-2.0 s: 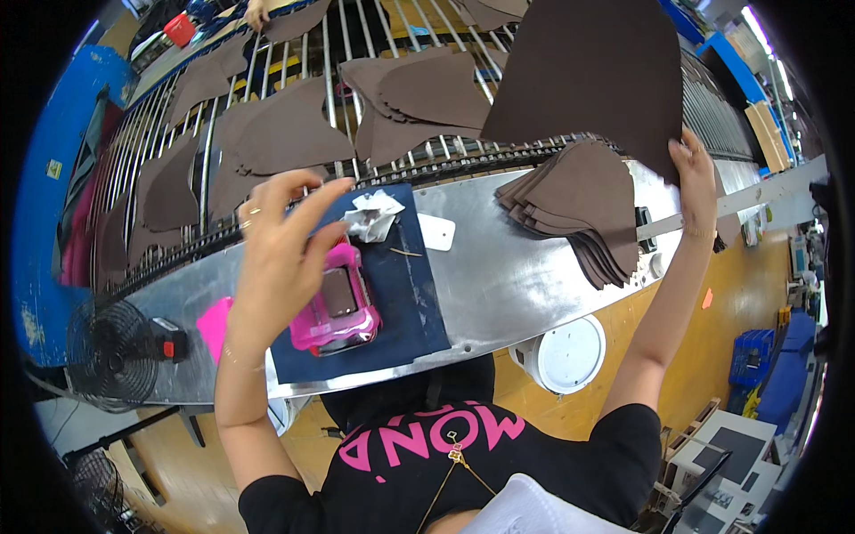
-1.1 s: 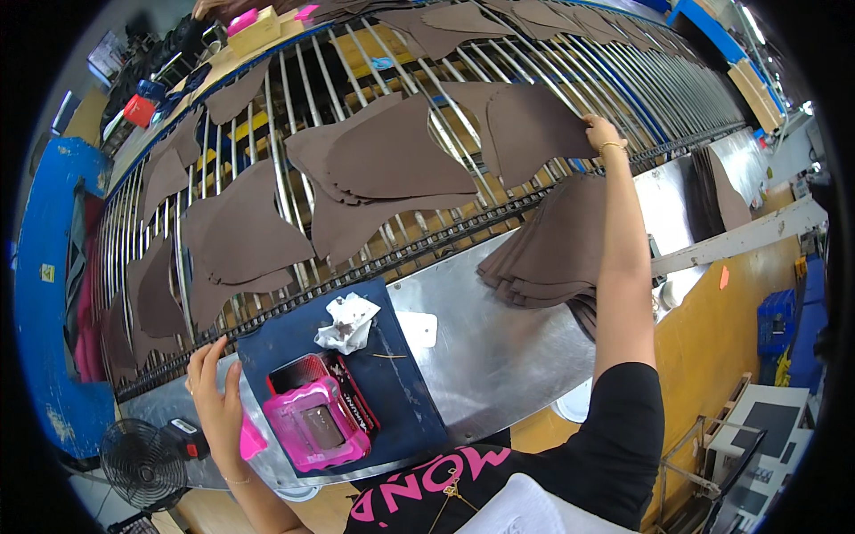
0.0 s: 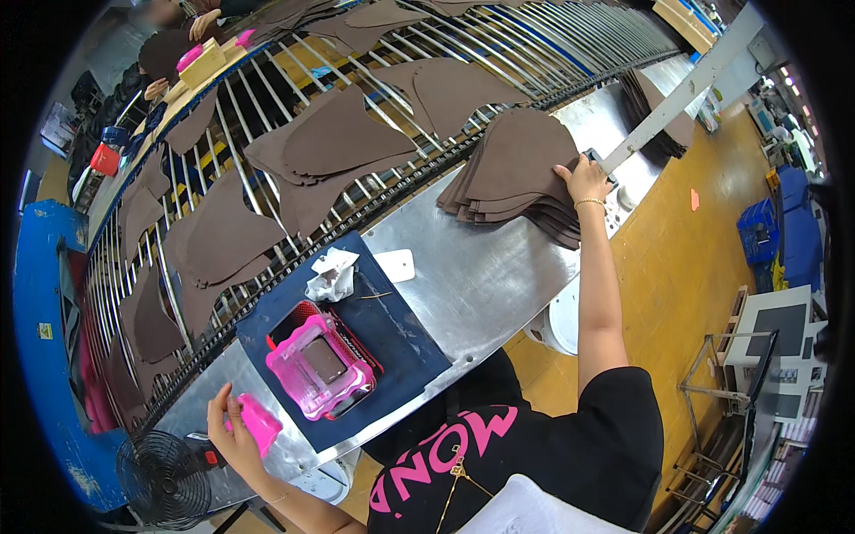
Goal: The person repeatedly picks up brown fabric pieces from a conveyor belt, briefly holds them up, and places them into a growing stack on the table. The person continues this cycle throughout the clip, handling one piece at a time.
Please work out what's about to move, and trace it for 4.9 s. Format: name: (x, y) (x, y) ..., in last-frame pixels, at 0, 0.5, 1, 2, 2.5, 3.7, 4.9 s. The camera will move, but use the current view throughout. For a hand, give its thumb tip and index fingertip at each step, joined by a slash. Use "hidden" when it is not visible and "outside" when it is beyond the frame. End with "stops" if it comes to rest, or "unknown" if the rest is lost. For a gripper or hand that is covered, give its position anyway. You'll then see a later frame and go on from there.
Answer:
brown scalloped fabric piece: (524, 158) (519, 156) (527, 153) (264, 224) (220, 356) (472, 188) (425, 74)
left hand: (230, 398)/(229, 387) (240, 395)/(237, 386) (242, 394)/(239, 385) (217, 374)/(213, 359) (177, 454)/(172, 449) (337, 171)/(335, 161) (233, 359)/(211, 351)
right hand: (557, 168)/(581, 161) (547, 157)/(571, 135) (554, 150)/(576, 118) (414, 226)/(399, 204) (306, 350)/(285, 344) (562, 202)/(561, 194) (443, 95)/(448, 88)

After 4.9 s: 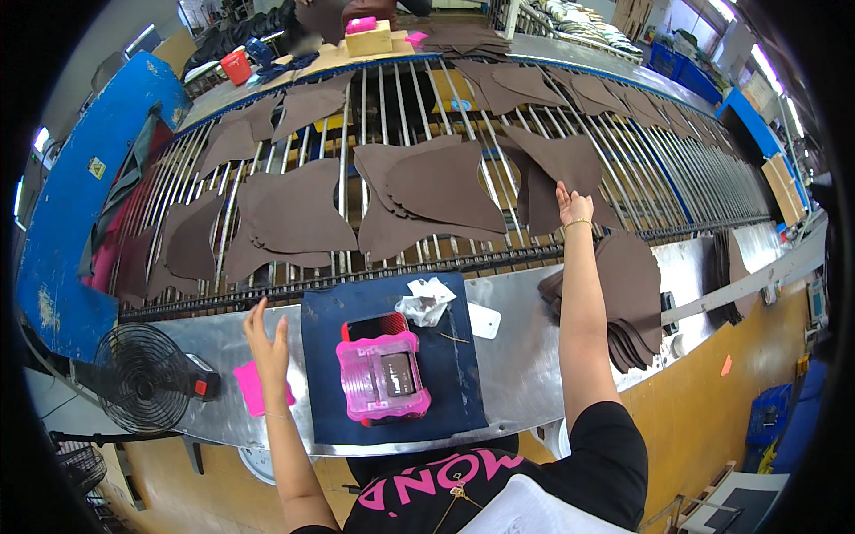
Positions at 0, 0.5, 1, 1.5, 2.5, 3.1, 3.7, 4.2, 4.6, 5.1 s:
brown scalloped fabric piece: (568, 163) (492, 168) stops
brown scalloped fabric piece: (631, 278) (631, 278) (625, 281) (623, 282) (283, 287) (445, 394) (634, 318) (549, 249) (552, 173) (567, 178)
left hand: (283, 319)/(264, 299) (287, 321)/(283, 302) (294, 322)/(305, 339) (297, 331)/(306, 334) (186, 374)/(188, 377) (312, 367)/(309, 360) (517, 242)/(521, 236) (598, 181)/(590, 169) (342, 202)/(337, 171) (301, 320)/(295, 304)
right hand: (574, 189)/(579, 184) (635, 250)/(636, 251) (638, 313)/(662, 308) (668, 317)/(672, 303) (395, 353)/(386, 342) (503, 368)/(490, 355) (629, 337)/(628, 334) (559, 259)/(558, 267) (543, 211)/(548, 205) (552, 188)/(547, 185)

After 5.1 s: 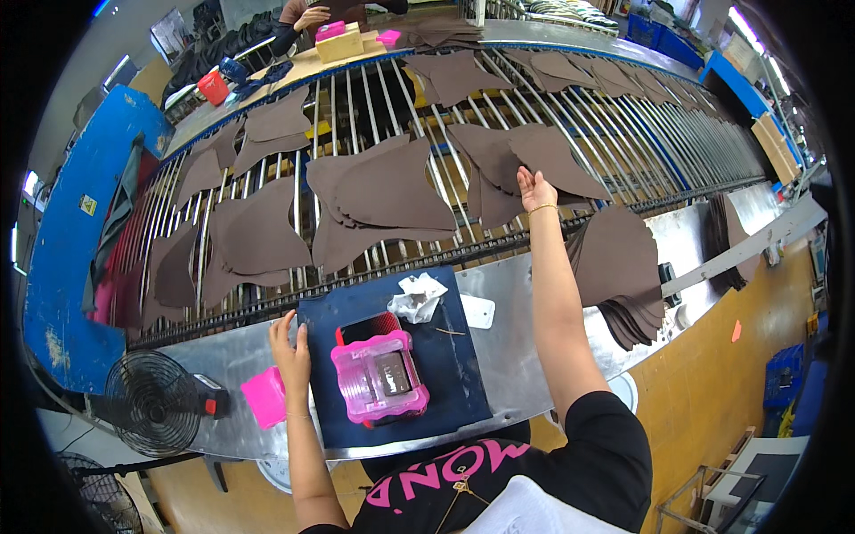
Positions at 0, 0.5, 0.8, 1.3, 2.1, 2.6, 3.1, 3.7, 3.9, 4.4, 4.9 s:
brown scalloped fabric piece: (550, 158) (525, 173) stops
small white plastic tag: (478, 312) (478, 312) (478, 312) (478, 312) (478, 312) (475, 307) (476, 307) (474, 304) (476, 304) (473, 288) (476, 284)
left hand: (302, 328)/(294, 313) (321, 301)/(318, 291) (326, 304)/(324, 295) (326, 302)/(324, 297) (324, 304)/(316, 299) (326, 304)/(318, 303) stops
right hand: (536, 169)/(532, 167) (493, 256)/(492, 259) (480, 295)/(485, 284) (483, 277)/(483, 275) (485, 282)/(485, 278) (475, 316)/(478, 289) (477, 322)/(487, 292) (482, 298)/(484, 281) (486, 296)/(487, 278) (494, 283)/(499, 256) (500, 276)/(502, 259)

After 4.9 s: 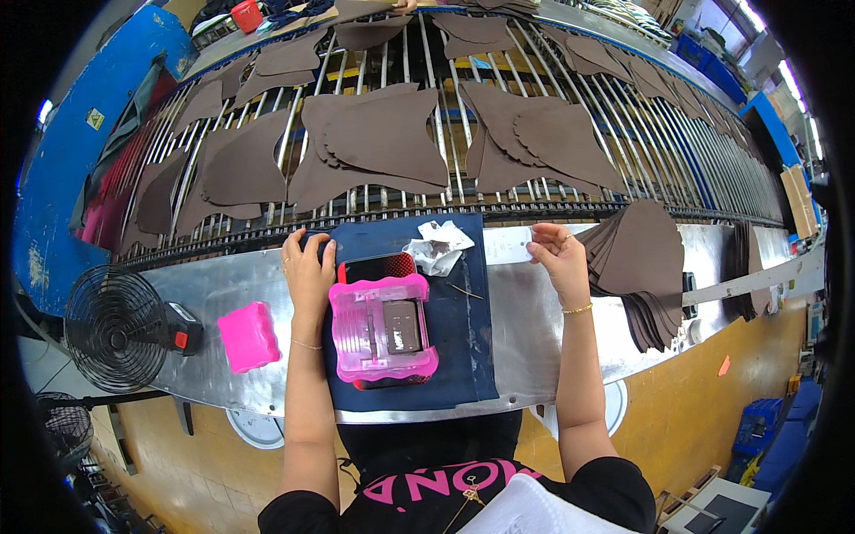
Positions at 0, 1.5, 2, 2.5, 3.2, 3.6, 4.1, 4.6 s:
small white plastic tag: (508, 246) (506, 253) (495, 264) stops
right hand: (528, 245)/(533, 227) (524, 247)/(523, 230) (501, 257)/(503, 234) stops

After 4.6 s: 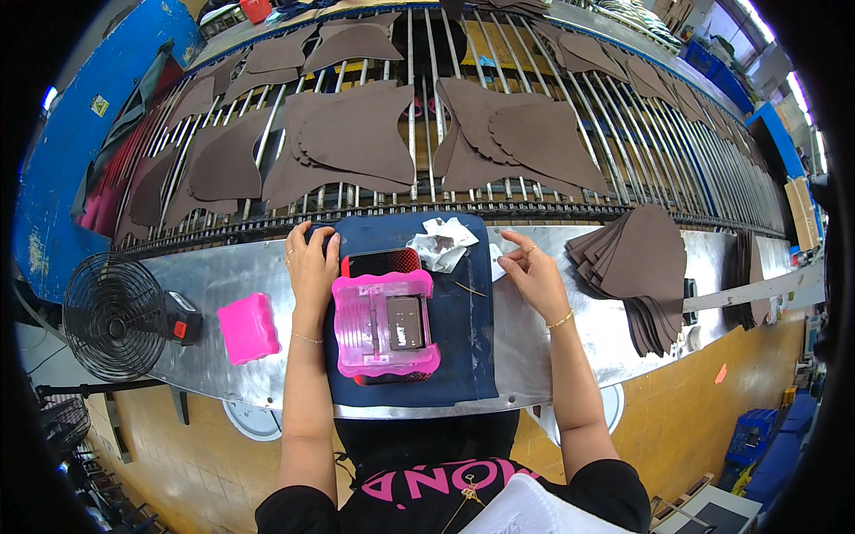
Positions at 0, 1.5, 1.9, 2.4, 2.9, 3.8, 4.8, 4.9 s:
right hand: (503, 260)/(505, 233) (502, 261)/(503, 237) (502, 261)/(503, 238) (502, 261)/(503, 239) (502, 262)/(503, 240) (505, 256)/(505, 244) (523, 237)/(523, 216) (522, 237)/(522, 217)

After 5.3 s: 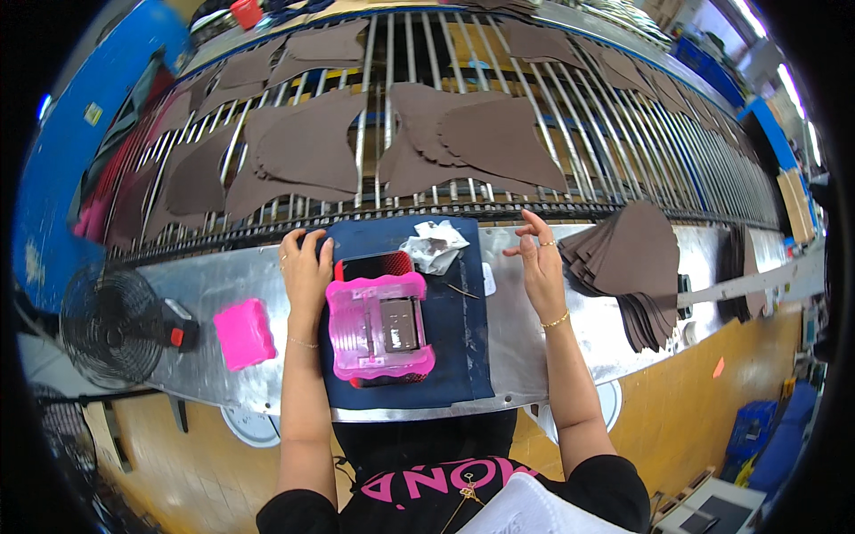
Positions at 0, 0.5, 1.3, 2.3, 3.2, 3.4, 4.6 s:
brown scalloped fabric piece: (640, 251) (640, 251) (639, 254) (307, 166) (454, 271) (548, 276) (596, 111)
left hand: (327, 244)/(319, 234) (320, 243)/(312, 234) (305, 238)/(299, 227) (163, 250)/(171, 240) (286, 318)/(284, 311) (351, 314)/(353, 304) (284, 155)/(284, 127)
right hand: (521, 236)/(522, 214) (646, 257)/(651, 249) (664, 296)/(684, 292) (447, 268)/(457, 243) (515, 319)/(515, 309) (557, 328)/(558, 320) (593, 167)/(595, 155)

